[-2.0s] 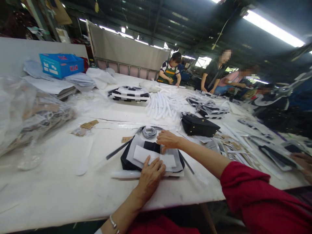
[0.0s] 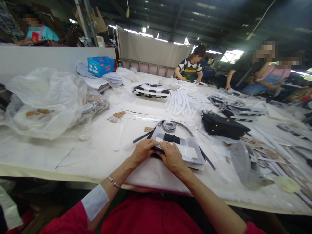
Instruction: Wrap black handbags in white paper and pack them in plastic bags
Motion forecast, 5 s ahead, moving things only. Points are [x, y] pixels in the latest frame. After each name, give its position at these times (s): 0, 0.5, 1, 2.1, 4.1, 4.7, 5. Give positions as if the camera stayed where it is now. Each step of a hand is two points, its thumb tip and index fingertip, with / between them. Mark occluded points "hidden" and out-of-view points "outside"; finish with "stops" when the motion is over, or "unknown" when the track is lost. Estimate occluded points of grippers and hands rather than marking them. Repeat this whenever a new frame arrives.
black handbag wrapped in white paper: [176, 150] [176, 148] [178, 149] [180, 145] [162, 125] [163, 126] [169, 123]
translucent white paper strip: hidden hidden hidden hidden hidden [183, 174] [166, 171]
left hand: [155, 150]/[159, 144] [158, 155]/[163, 151] [155, 157]/[162, 151] [153, 149]/[162, 145] [146, 141]/[143, 134] [147, 142]/[143, 134] [151, 140]/[148, 133]
right hand: [161, 153]/[159, 144] [166, 158]/[161, 148] [157, 163]/[161, 148] [162, 151]/[163, 145] unknown

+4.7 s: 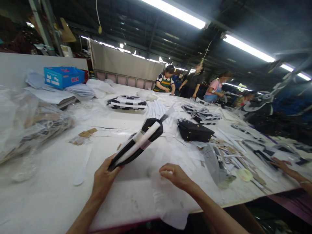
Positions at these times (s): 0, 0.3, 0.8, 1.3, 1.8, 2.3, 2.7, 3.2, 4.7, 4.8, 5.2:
black handbag wrapped in white paper: [137, 143] [143, 139] [160, 161] stops
translucent white paper strip: [163, 195] [146, 195] [139, 206] [153, 143] [152, 141] [147, 141] [151, 142] [152, 142] [141, 198] [141, 198] [143, 193]
left hand: [121, 164]/[117, 155] [125, 161]/[122, 152] [140, 171]/[147, 165] [140, 173]/[147, 165] [139, 173]/[147, 165] [139, 172]/[146, 165] [138, 171]/[145, 164] [138, 170]/[146, 164] [138, 170]/[146, 162] [141, 171]/[147, 165] [140, 171]/[146, 167]
right hand: [160, 176]/[158, 175] [147, 160]/[151, 149] [164, 195]/[157, 193] [160, 146]/[158, 141] [159, 136]/[157, 136] [154, 156]/[148, 151] [161, 155]/[159, 155] [152, 146]/[155, 147] [150, 170]/[142, 168] [147, 179]/[140, 177] [144, 229]/[137, 205]

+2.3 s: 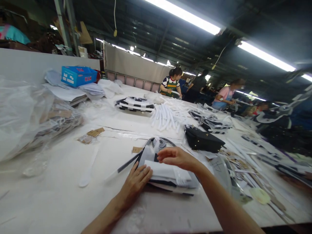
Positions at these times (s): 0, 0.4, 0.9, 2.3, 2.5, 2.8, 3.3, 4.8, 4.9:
translucent white paper strip: [157, 147] [159, 149] [160, 147] [148, 210] [148, 210] [148, 203] [151, 196] [150, 207] [149, 209]
right hand: [164, 164]/[157, 158] [169, 164]/[166, 163] [159, 152]/[162, 153] [157, 179]/[150, 176] [155, 189]/[147, 185] outside/[142, 216] [147, 216]/[147, 220] [148, 231]/outside outside/[144, 233]

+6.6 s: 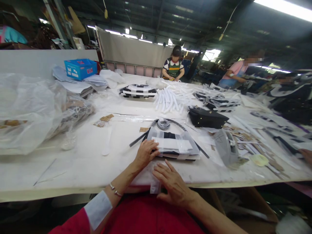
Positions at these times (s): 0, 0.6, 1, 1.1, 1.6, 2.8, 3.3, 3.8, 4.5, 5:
translucent white paper strip: [156, 179] [158, 157] [159, 146] [160, 146] [159, 145] [157, 141] stops
left hand: [158, 152]/[159, 147] [157, 152]/[158, 151] [157, 152]/[157, 151] [159, 151]/[156, 150] [156, 144]/[156, 145] [159, 153]/[164, 146] stops
right hand: [159, 192]/[152, 174] [161, 159]/[155, 159] [159, 138]/[160, 141] [160, 137]/[160, 141] [160, 140]/[161, 142] [237, 147]/[237, 154] [250, 155]/[249, 158] [236, 162]/[239, 169] [154, 144]/[158, 139] [160, 137]/[158, 127]

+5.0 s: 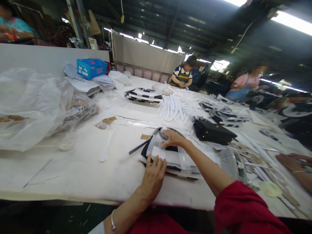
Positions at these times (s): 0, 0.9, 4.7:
black handbag wrapped in white paper: [171, 157] [170, 156] [144, 103]
left hand: [161, 168]/[166, 160] [160, 162]/[158, 147] unknown
right hand: [162, 148]/[161, 136] [179, 166]/[180, 153] [212, 128]/[212, 128]

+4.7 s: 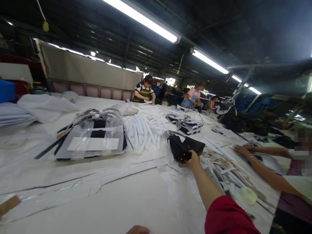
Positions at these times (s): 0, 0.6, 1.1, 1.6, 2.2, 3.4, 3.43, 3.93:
black handbag with gold clasp: [186, 148] [178, 192] outside outside outside outside outside outside

